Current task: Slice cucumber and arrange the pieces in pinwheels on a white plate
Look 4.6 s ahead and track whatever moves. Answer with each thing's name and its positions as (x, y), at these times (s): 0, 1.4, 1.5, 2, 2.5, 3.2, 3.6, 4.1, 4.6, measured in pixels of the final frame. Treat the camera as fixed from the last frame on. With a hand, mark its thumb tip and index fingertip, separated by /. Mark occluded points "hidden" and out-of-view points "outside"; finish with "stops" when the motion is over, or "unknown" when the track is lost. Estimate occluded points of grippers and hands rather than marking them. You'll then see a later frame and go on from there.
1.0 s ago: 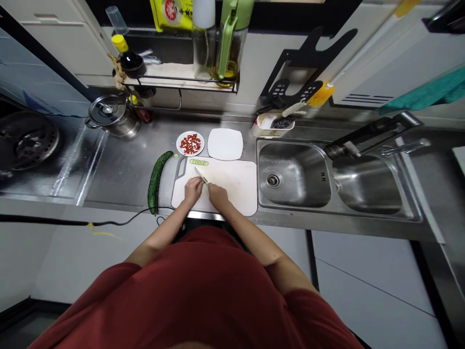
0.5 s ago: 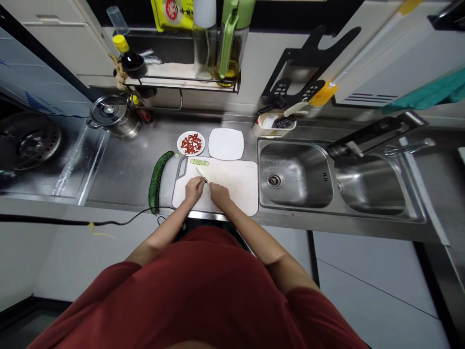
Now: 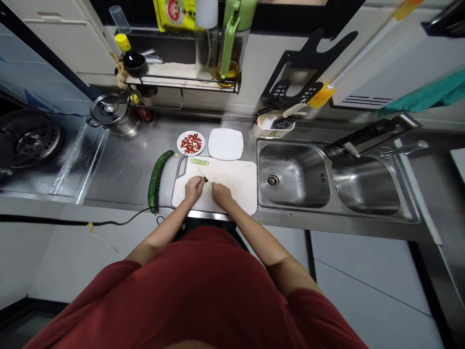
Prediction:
kitchen knife with black handle: (208, 181) (209, 183) (208, 182) (205, 178) (214, 190) (218, 193) (222, 191) (227, 192) (229, 194)
left hand: (203, 182)/(205, 182) (203, 182)/(205, 182) (203, 181)/(205, 182) (203, 182)/(205, 182) (204, 182)/(205, 181) (203, 181)/(205, 180) (202, 180)/(202, 177) (208, 175)/(208, 172) (220, 186)/(219, 185)
right hand: (217, 190)/(213, 188) (218, 193)/(215, 191) (217, 191)/(213, 189) (213, 186)/(210, 185) (224, 199)/(220, 197) (227, 204)/(224, 202) (232, 197)/(229, 193) (234, 194)/(231, 186) (235, 197)/(232, 189)

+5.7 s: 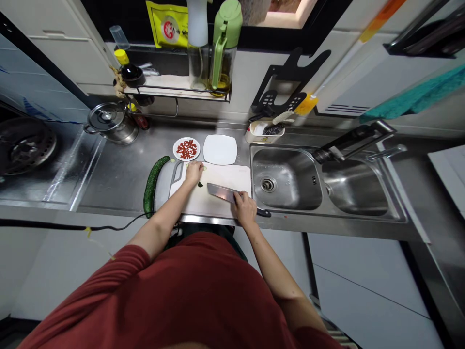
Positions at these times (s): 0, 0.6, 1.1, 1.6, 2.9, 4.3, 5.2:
kitchen knife with black handle: (227, 195) (228, 189) (226, 183) (210, 189) (205, 190) (203, 187) (200, 184)
left hand: (202, 168)/(204, 168) (198, 170)/(199, 167) (196, 186)/(197, 184) (200, 184)/(200, 184) stops
right hand: (237, 201)/(235, 193) (235, 200)/(234, 190) (229, 194)/(227, 190) (214, 195)/(215, 196) (213, 199)/(211, 198) (211, 194)/(209, 195) (207, 189)/(206, 192)

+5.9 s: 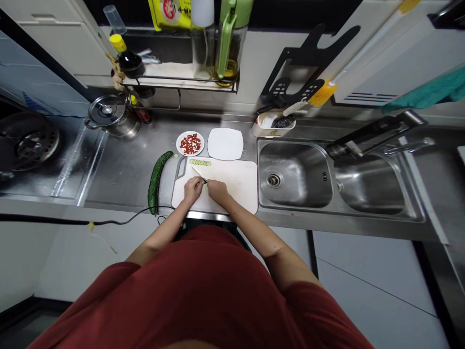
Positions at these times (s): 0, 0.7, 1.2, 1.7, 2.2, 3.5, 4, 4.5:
kitchen knife with black handle: (203, 178) (207, 182) (203, 178) (206, 181) (209, 184) stops
small dark green cucumber end: (203, 181) (204, 181) (204, 181) (204, 182) (204, 180) (184, 172) (176, 157) (174, 156)
left hand: (203, 182)/(204, 183) (203, 182)/(204, 183) (203, 182)/(204, 183) (203, 182)/(204, 183) (205, 183)/(204, 182) (188, 172)/(186, 169) (178, 157)/(178, 155) (176, 155)/(176, 153)
right hand: (211, 185)/(209, 186) (216, 189)/(213, 189) (212, 186)/(209, 185) (216, 191)/(213, 190) (219, 193)/(216, 192) (223, 197)/(219, 195) stops

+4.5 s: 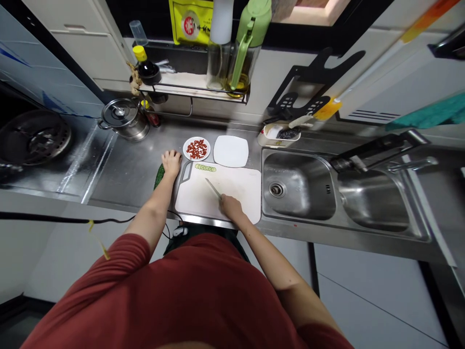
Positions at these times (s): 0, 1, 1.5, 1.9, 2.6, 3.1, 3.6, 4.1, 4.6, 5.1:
kitchen knife with black handle: (216, 191) (221, 194) (226, 197) (225, 200) (228, 202) (231, 190) (230, 196) (226, 198) stops
thin cucumber slice: hidden (214, 191) (217, 190) (217, 194) (212, 177) (212, 184) stops
left hand: (182, 158)/(182, 157) (193, 175)/(194, 173) (215, 193)/(215, 187) (216, 195)/(215, 193) (213, 177)/(212, 176) (211, 186)/(211, 183) (206, 184)/(206, 182) stops
right hand: (224, 202)/(223, 202) (232, 201)/(229, 198) (235, 200)/(229, 190) (236, 205)/(229, 194) (239, 210)/(236, 203) (237, 203)/(235, 198) (237, 205)/(237, 204) (236, 210)/(234, 207) stops

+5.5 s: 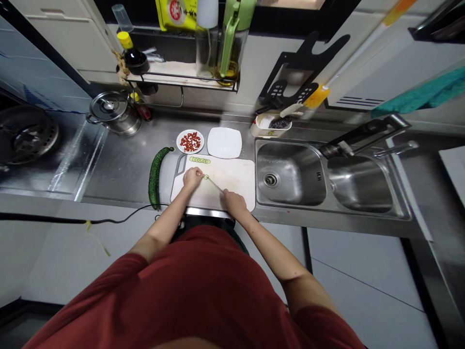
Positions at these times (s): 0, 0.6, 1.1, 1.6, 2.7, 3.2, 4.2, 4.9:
kitchen knife with black handle: (219, 188) (218, 187) (218, 187) (218, 187) (218, 187) (219, 189) (232, 188) (232, 188)
thin cucumber slice: (206, 176) (206, 176) (206, 176) (206, 176) (206, 176) (206, 176) (192, 166) (190, 167)
left hand: (203, 175)/(201, 175) (204, 175)/(201, 175) (204, 175)/(201, 175) (204, 176)/(201, 174) (204, 176)/(201, 175) (204, 177)/(204, 175) (193, 167)/(194, 166) (190, 167)/(191, 167)
right hand: (230, 197)/(226, 196) (230, 197)/(226, 195) (229, 196)/(224, 194) (229, 196)/(224, 194) (229, 196)/(225, 195) (231, 198)/(226, 196) (238, 198)/(239, 197) (237, 197)/(238, 197)

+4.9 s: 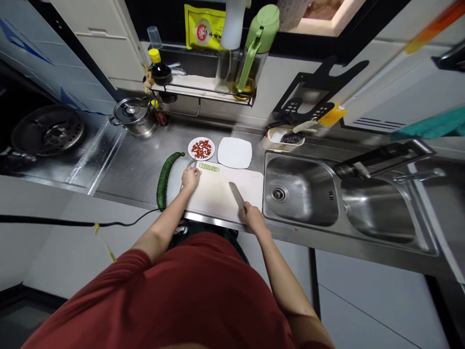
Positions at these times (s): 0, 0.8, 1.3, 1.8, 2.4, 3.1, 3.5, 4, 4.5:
kitchen knife with black handle: (238, 198) (241, 196) (240, 197) (240, 197) (230, 199) (226, 200) stops
thin cucumber slice: (217, 170) (217, 168) (218, 167) (217, 168) (214, 185) stops
left hand: (198, 172)/(200, 173) (218, 169)/(218, 169) (217, 169)/(218, 169) (217, 170)/(218, 170) (214, 186)/(213, 185) (210, 185)/(210, 183) stops
right hand: (243, 208)/(245, 208) (245, 208)/(247, 209) (245, 208)/(246, 209) (246, 209)/(247, 209) (237, 209)/(237, 209) (232, 210)/(233, 210) (234, 210)/(232, 209) (235, 209)/(231, 208) (234, 207)/(230, 206)

